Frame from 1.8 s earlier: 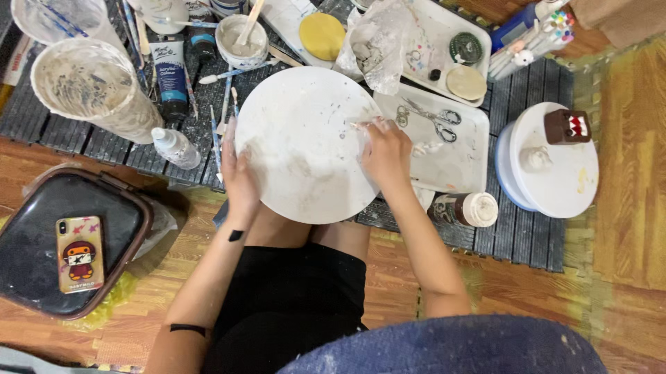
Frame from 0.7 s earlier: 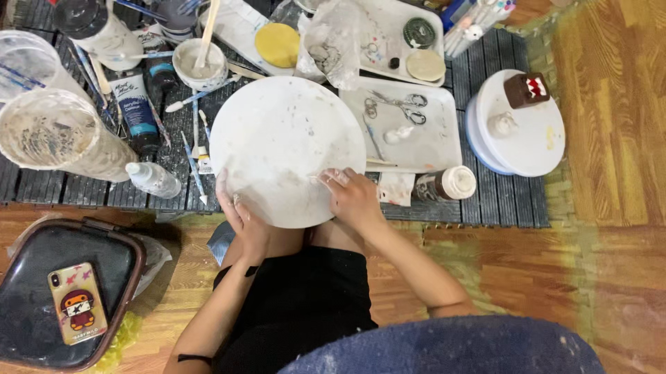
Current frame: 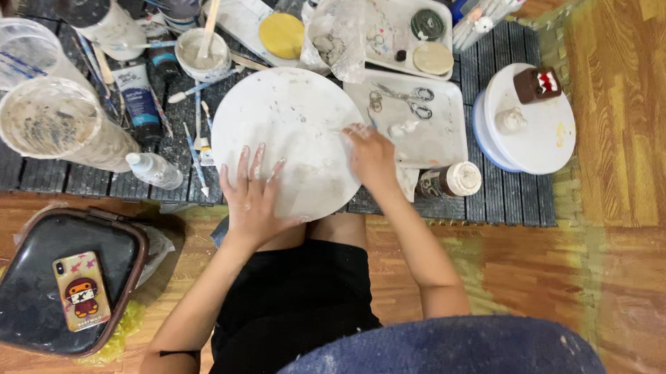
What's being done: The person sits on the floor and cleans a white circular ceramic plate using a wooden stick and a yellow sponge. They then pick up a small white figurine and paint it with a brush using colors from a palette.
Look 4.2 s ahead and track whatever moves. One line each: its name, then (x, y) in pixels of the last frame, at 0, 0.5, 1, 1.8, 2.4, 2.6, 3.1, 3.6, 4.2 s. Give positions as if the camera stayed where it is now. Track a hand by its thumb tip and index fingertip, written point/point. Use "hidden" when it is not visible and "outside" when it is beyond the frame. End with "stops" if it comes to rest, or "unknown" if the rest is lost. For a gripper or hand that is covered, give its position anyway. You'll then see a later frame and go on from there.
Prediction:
wooden sculpting stick: (343, 131) (357, 108) (313, 87) (316, 146) (345, 128) (346, 163) (374, 133) (361, 196) (342, 178)
left hand: (305, 219)/(278, 161) (309, 225)/(278, 163) (307, 226)/(273, 163) (306, 222)/(264, 162) (302, 227)/(261, 164) (301, 224)/(258, 161) (320, 227)/(270, 171) (326, 223)/(268, 172) (313, 225)/(271, 174)
right hand: (356, 143)/(345, 130) (362, 122)/(354, 109) (329, 100)/(312, 86) (325, 154)/(314, 148) (361, 137)/(347, 125) (359, 174)/(344, 160) (385, 142)/(374, 135) (369, 206)/(359, 191) (363, 187)/(347, 179)

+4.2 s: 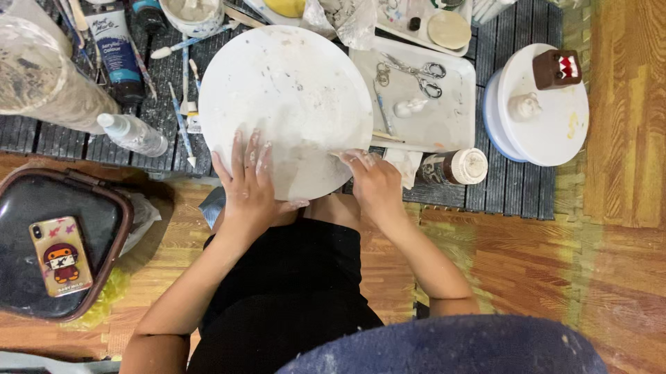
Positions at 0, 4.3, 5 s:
wooden sculpting stick: (339, 155) outside outside
right hand: (361, 166)/(345, 157) outside outside

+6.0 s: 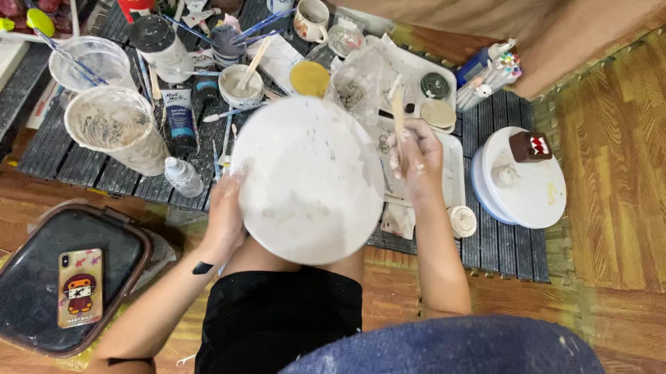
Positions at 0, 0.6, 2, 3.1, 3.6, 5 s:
white round plate: (308, 180) (314, 199) (314, 198) (313, 189) (292, 170) (309, 156)
wooden sculpting stick: (399, 123) (299, 99) (282, 83) (392, 161) (375, 164) (366, 162)
left hand: (241, 171)/(251, 162) (238, 181)/(242, 174) (267, 104)/(213, 45) (271, 191)/(245, 148) (246, 185)/(222, 157) (273, 203)/(229, 165)
right hand: (405, 129)/(399, 125) (317, 102)/(314, 97) (293, 92)/(292, 83) (394, 175)/(400, 165) (373, 184)/(379, 177) (374, 170)/(372, 160)

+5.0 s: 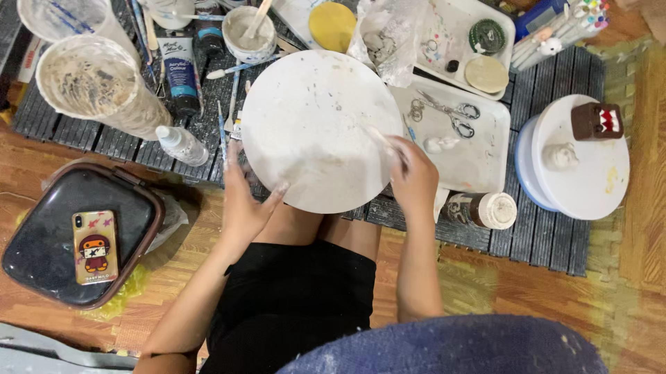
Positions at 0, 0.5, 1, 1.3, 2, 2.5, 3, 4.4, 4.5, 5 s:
wooden sculpting stick: (385, 142) (290, 134) (303, 113) (308, 118) (405, 193) (409, 197) (403, 195) (425, 197) (426, 196) (414, 190)
left hand: (279, 185)/(231, 143) (276, 179)/(237, 134) (275, 179)/(233, 134) (248, 141)/(233, 116) (231, 154)/(227, 148) (227, 186)/(221, 180) (245, 187)/(235, 169) (297, 206)/(275, 157) (299, 204)/(276, 157) (305, 213)/(294, 169)
right hand: (393, 152)/(392, 140) (319, 152)/(298, 131) (332, 118)/(313, 105) (335, 135)/(321, 113) (408, 206)/(412, 194) (411, 212)/(416, 199) (406, 208)/(417, 196) (430, 215)/(427, 201) (427, 214)/(429, 197) (416, 215)/(426, 193)

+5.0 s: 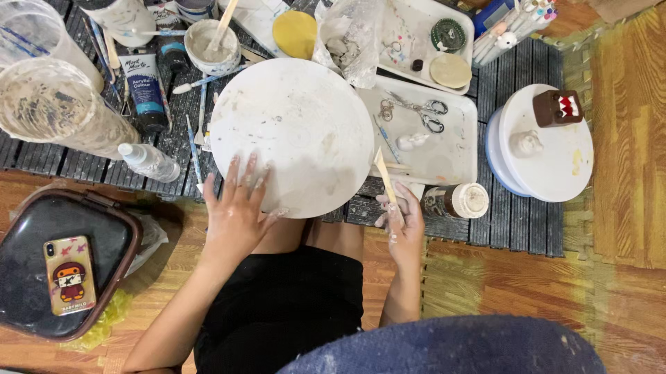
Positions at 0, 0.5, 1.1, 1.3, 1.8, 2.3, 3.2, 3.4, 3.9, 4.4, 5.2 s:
wooden sculpting stick: (386, 180) (359, 177) (209, 120) (171, 88) (187, 105) (204, 122) stops
round yellow sponge: (296, 34) (296, 34) (296, 34) (296, 34) (296, 34) (307, 39) (309, 107) (338, 133) (361, 148) (358, 147) (306, 134)
small clear spray bottle: (150, 162) (150, 162) (150, 162) (150, 162) (150, 162) (150, 162) (150, 162) (150, 162) (150, 162) (150, 162) (313, 173)
left hand: (280, 213)/(265, 170) (284, 220)/(284, 205) (221, 143)/(220, 133) (180, 126)/(167, 113) (226, 111)/(206, 89) (307, 42)/(286, 6) (287, 95)/(301, 83) (265, 146)/(264, 117) (76, 179)/outside (122, 148)/(28, 118) (322, 198)/(299, 155)
right hand: (391, 205)/(398, 183) (378, 194)/(372, 180) (306, 173)/(308, 154) (323, 172)/(328, 154) (346, 169)/(353, 150) (349, 153)/(374, 132) (333, 125)/(335, 100) (355, 137)/(362, 116) (370, 154)/(391, 127) (350, 162)/(377, 141) (294, 215)/(328, 143)

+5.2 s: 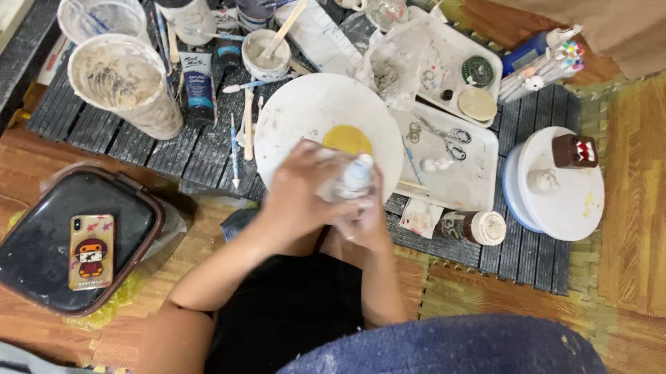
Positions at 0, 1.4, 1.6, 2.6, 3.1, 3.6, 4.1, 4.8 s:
round yellow sponge: (347, 143) (215, 179) (217, 184) (214, 183) (216, 180) (208, 178) (206, 176) (200, 182)
small clear spray bottle: (352, 179) (383, 167) (404, 160) (414, 200) (410, 132) (382, 131) (425, 178) (320, 81)
left hand: (356, 203)/(340, 161) (214, 184)/(167, 152) (217, 188)/(169, 155) (214, 188)/(173, 154) (214, 183)/(174, 151) (205, 181)/(160, 151) (204, 178)/(164, 150) (197, 185)/(155, 157)
right hand: (325, 217)/(364, 154) (394, 176)/(376, 144) (403, 169)/(388, 135) (410, 203)/(398, 175) (407, 146)/(408, 108) (380, 147)/(367, 111) (424, 187)/(414, 160) (302, 98)/(318, 40)

